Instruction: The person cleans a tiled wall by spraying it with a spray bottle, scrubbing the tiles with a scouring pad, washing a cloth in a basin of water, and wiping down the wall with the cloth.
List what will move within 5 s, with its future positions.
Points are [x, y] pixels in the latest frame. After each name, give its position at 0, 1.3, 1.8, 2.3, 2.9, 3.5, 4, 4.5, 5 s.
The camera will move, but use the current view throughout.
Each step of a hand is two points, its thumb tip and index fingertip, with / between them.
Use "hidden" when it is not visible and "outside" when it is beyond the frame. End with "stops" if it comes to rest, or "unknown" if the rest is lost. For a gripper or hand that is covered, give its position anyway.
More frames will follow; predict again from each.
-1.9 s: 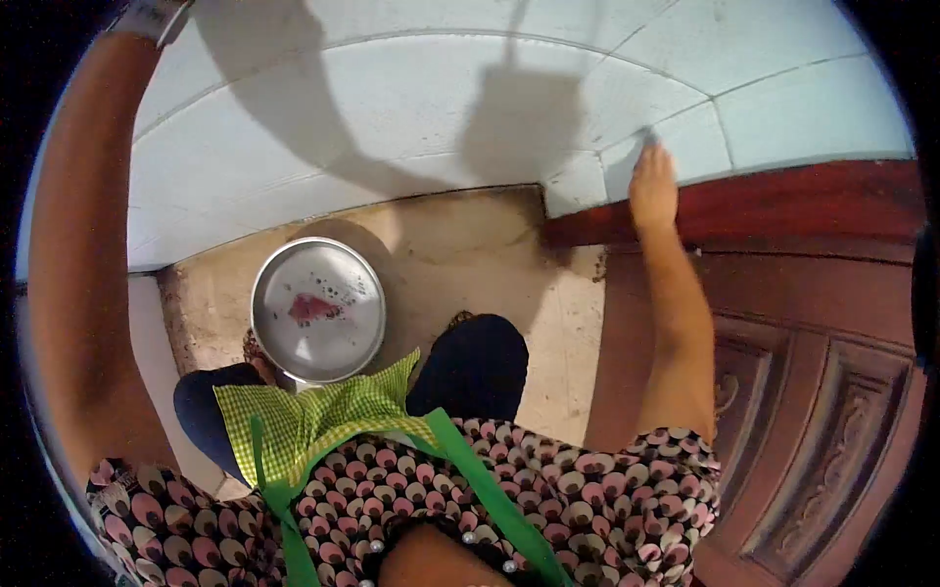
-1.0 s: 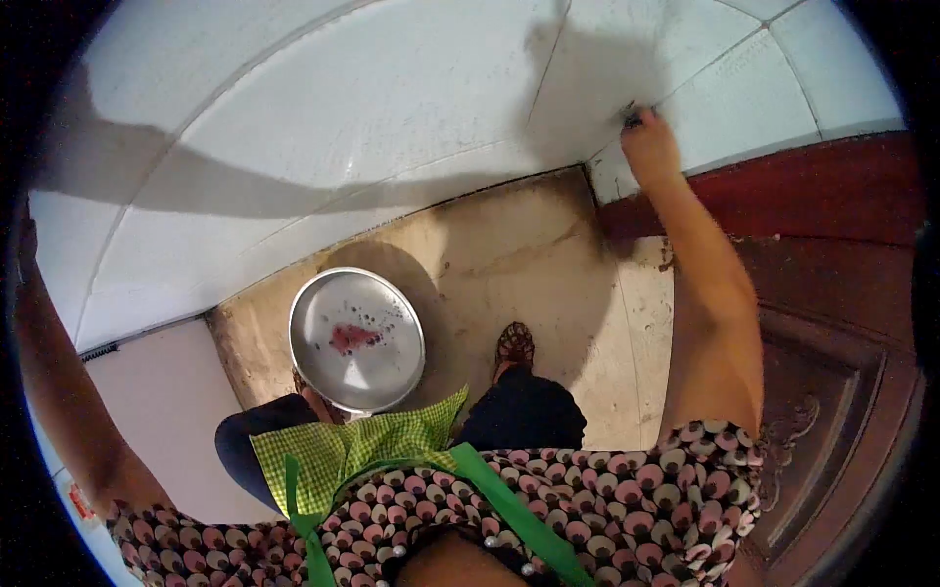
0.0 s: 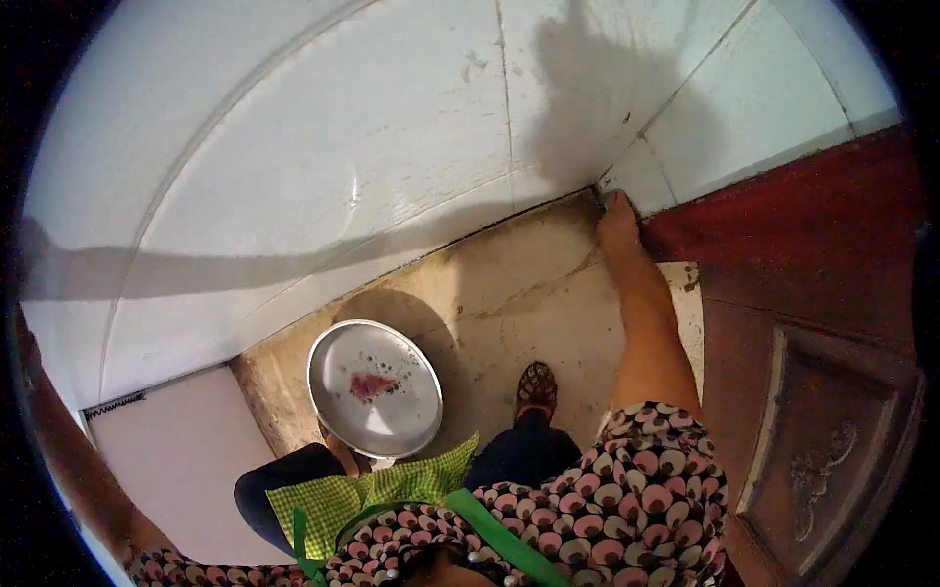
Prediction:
gray steel wool scouring pad: [607, 197] hidden hidden hidden hidden outside hidden hidden hidden

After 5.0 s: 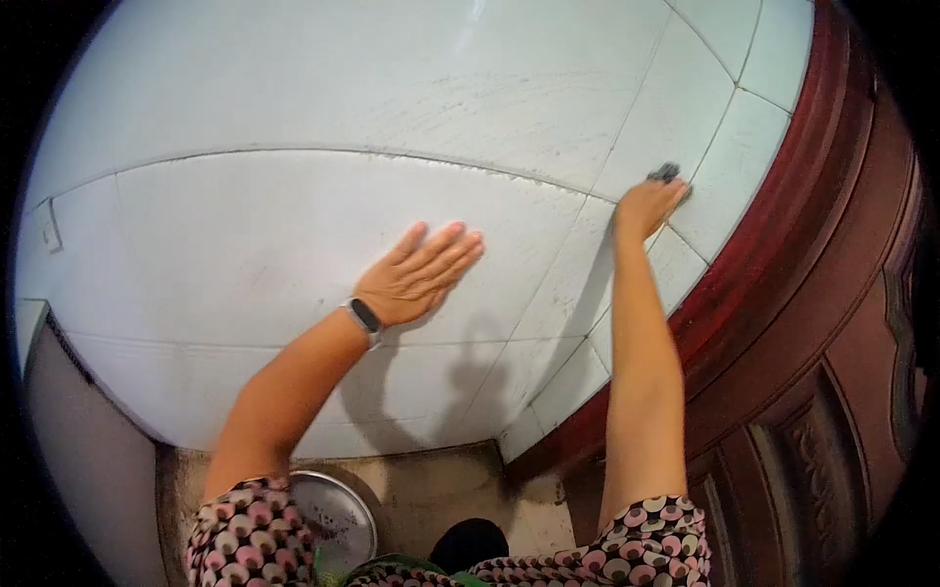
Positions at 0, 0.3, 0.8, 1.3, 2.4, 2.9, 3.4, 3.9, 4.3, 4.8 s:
gray steel wool scouring pad: [668, 178] [556, 175] [450, 189] [388, 405] hidden hidden hidden hidden hidden hidden
pink cloth: [307, 522] [307, 522] [307, 522] [307, 522] [361, 517] [358, 478] [360, 473] [371, 500] [360, 498] [358, 506]
left hand: [450, 279]/[479, 246] [436, 360]/[464, 342] [290, 417]/[298, 415] [267, 380]/[279, 380] [342, 500]/[357, 505] [365, 476]/[371, 479] [353, 472]/[366, 484] [341, 492]/[353, 509] [334, 510]/[342, 516] [344, 504]/[359, 508]
right hand: [656, 175]/[681, 172] [549, 185]/[578, 149] [437, 211]/[458, 165] [390, 408]/[398, 385] [362, 505]/[365, 510] [348, 477]/[356, 474] [365, 458]/[369, 463] [372, 475]/[383, 477] [388, 523]/[371, 503] [367, 514]/[364, 514]

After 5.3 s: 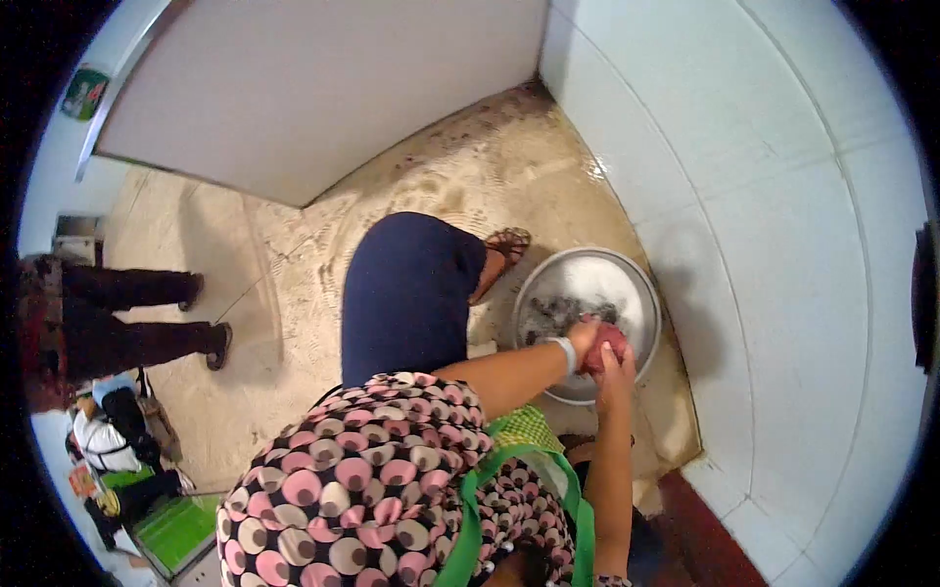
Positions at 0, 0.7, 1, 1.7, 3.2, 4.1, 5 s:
pink cloth: [605, 346] [624, 341] [628, 338] [582, 337] [659, 385] [629, 336] [715, 379]
left hand: [604, 315]/[617, 326] [624, 323]/[618, 334] [627, 328]/[618, 338] [550, 317]/[541, 315] [648, 362]/[654, 371] [597, 362]/[591, 357] [714, 314]/[708, 313]
right hand: [603, 343]/[609, 331] [630, 324]/[624, 321] [626, 324]/[623, 326] [565, 368]/[581, 350] [670, 348]/[665, 326] [620, 322]/[619, 322] [701, 370]/[686, 357]

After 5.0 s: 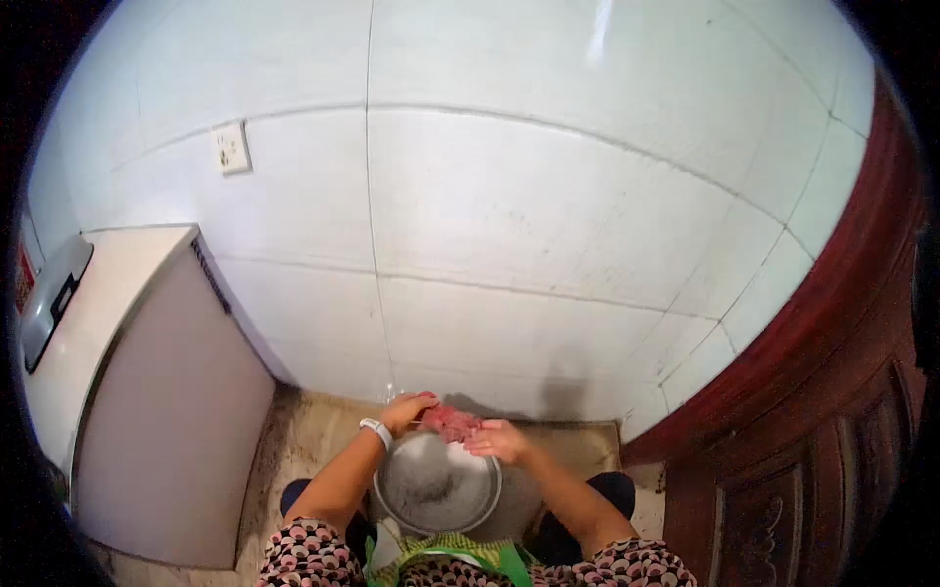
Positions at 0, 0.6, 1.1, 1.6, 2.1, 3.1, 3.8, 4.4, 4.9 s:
pink cloth: [451, 424] [472, 395] [457, 396] [481, 373] [472, 419] outside [771, 56] [795, 177] [490, 150]
left hand: [437, 401]/[438, 403] [464, 390]/[471, 397] [432, 363]/[447, 362] [399, 349]/[417, 350] [437, 382]/[452, 380] [407, 288]/[395, 259] [455, 173]/[471, 71] [437, 172]/[460, 74] [431, 162]/[442, 80]
right hand: [476, 423]/[469, 428] [492, 365]/[486, 362] [477, 375]/[465, 383] [571, 332]/[548, 330] [458, 400]/[457, 387] outside [746, 35]/[766, 43] [813, 194]/[805, 195] [439, 146]/[455, 106]

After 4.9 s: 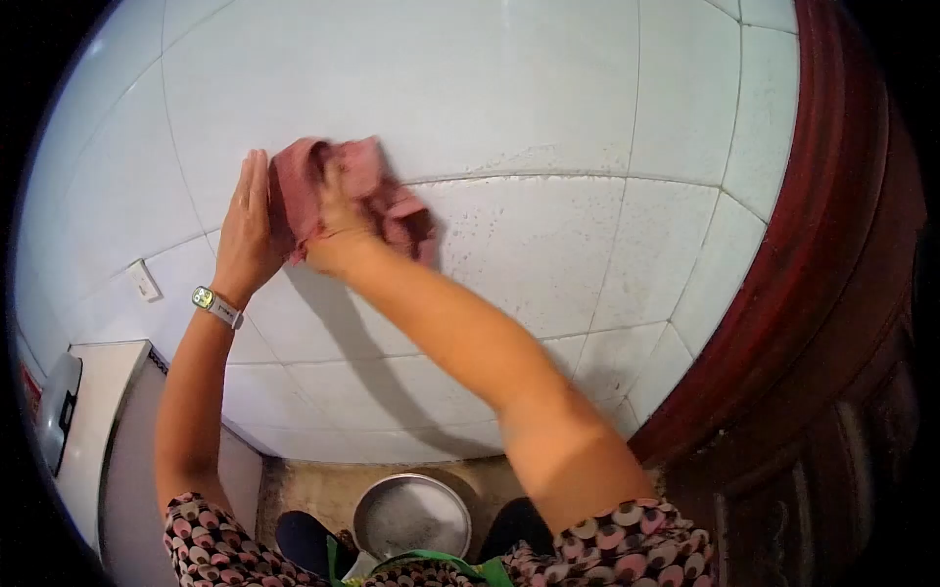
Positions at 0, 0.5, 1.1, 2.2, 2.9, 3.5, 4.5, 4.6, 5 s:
pink cloth: [345, 194] [384, 84] [695, 142] [684, 86] [746, 76] [677, 336] [637, 13] [631, 1] [744, 47]
left hand: [294, 227]/[264, 148] [328, 255]/[314, 152] [311, 264]/[317, 168] [297, 266]/[312, 174] [304, 259]/[316, 183] [282, 257]/[296, 180] [287, 259]/[291, 173] stops
right hand: [294, 209]/[298, 164] [375, 101]/[396, 50] [674, 123]/[676, 129] [666, 86]/[680, 93] [728, 98]/[737, 66] [664, 350]/[677, 329] outside outside [706, 8]/outside

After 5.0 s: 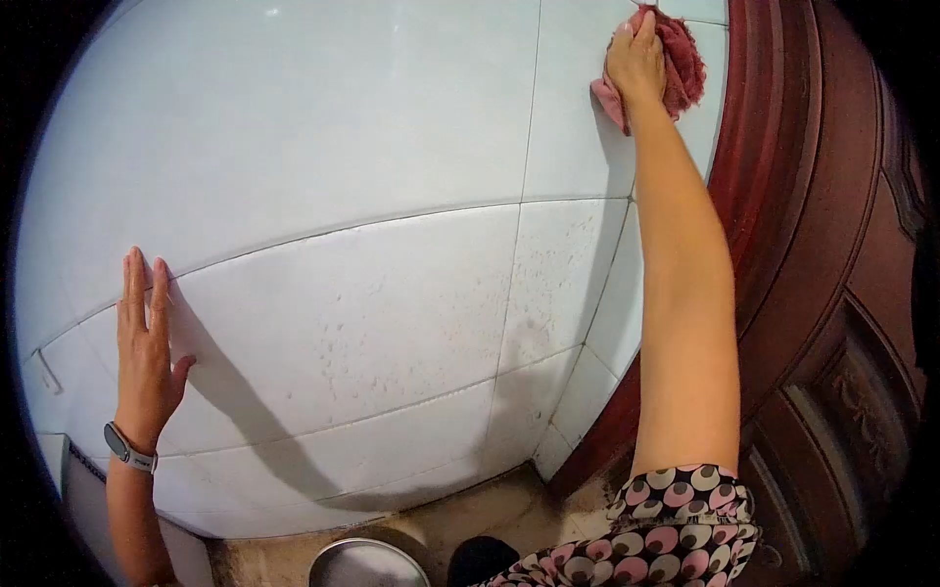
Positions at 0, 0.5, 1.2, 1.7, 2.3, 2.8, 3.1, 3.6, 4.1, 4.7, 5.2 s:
pink cloth: [661, 66] [611, 254] [586, 374] [541, 454] [668, 306] [589, 421] [596, 420] [672, 257] [587, 423] [562, 453] [559, 470]
left hand: [170, 354]/[162, 255] [182, 352]/[177, 282] [298, 513]/[299, 463] [308, 549]/[312, 508] [369, 553]/[380, 515] [351, 567]/[359, 534] [344, 572]/[348, 539] [354, 575]/[361, 545] [359, 582]/[362, 554] stops
right hand: [625, 27]/[651, 15] [588, 241]/[616, 224] [562, 365]/[586, 345] [548, 434]/[563, 423] [664, 319]/[649, 301] [589, 441]/[580, 427] [604, 417]/[600, 407] [673, 270]/[674, 239] [589, 447]/[584, 427] [565, 473]/[562, 456] [564, 480]/[567, 473]

